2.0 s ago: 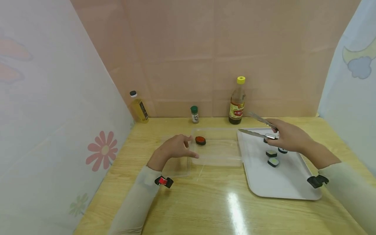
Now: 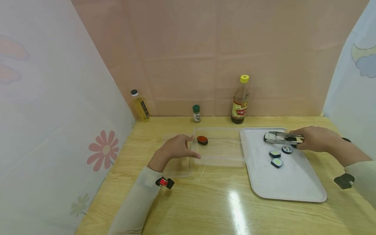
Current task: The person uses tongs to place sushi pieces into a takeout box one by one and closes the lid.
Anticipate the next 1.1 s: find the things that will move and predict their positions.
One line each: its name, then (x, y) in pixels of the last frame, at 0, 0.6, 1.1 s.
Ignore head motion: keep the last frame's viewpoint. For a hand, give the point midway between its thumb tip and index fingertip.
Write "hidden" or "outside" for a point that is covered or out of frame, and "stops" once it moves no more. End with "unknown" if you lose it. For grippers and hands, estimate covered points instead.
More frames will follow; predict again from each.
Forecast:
metal tongs with black grips: (286, 138) (270, 134) (256, 133)
white-topped square sushi roll: (269, 137) (253, 132) (237, 131)
right hand: (299, 142) (282, 137) (267, 136)

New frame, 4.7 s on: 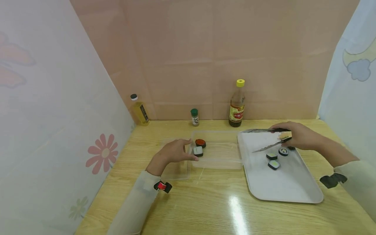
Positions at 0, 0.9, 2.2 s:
metal tongs with black grips: (273, 137) (293, 146) (270, 147)
green-centered sushi roll: (271, 156) (271, 156) (250, 151)
right hand: (280, 139) (310, 145) (285, 150)

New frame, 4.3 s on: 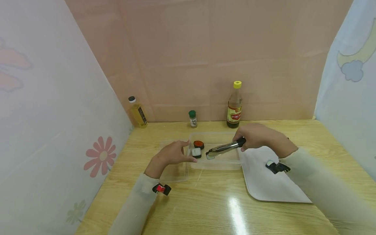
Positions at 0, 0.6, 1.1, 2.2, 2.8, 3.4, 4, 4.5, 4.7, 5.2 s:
metal tongs with black grips: (227, 148) (214, 151) (216, 149) (215, 153) (217, 150) (236, 145) (257, 150) (275, 152) (283, 152) (287, 153)
green-centered sushi roll: (210, 155) (198, 159) (195, 163) stops
right hand: (242, 151) (225, 154) (230, 150) (228, 155) (230, 151) (247, 149) (268, 150) (290, 146) (298, 148) (302, 150)

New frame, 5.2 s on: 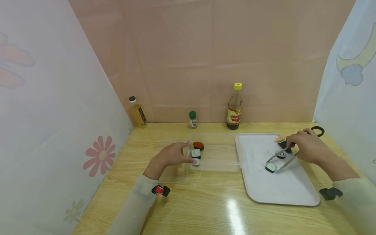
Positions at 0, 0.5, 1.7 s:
metal tongs with black grips: (286, 155) (282, 152) (238, 144)
green-centered sushi roll: (271, 167) (265, 160) (221, 151)
right hand: (301, 152) (299, 149) (256, 142)

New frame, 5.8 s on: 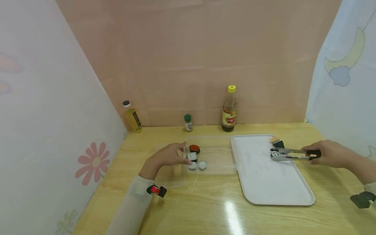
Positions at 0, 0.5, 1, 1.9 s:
metal tongs with black grips: (297, 154) (287, 154) (271, 147) (237, 140)
round dark-centered sushi roll: (275, 155) (265, 154) (249, 146) (216, 139)
right hand: (310, 159) (299, 159) (283, 153) (248, 146)

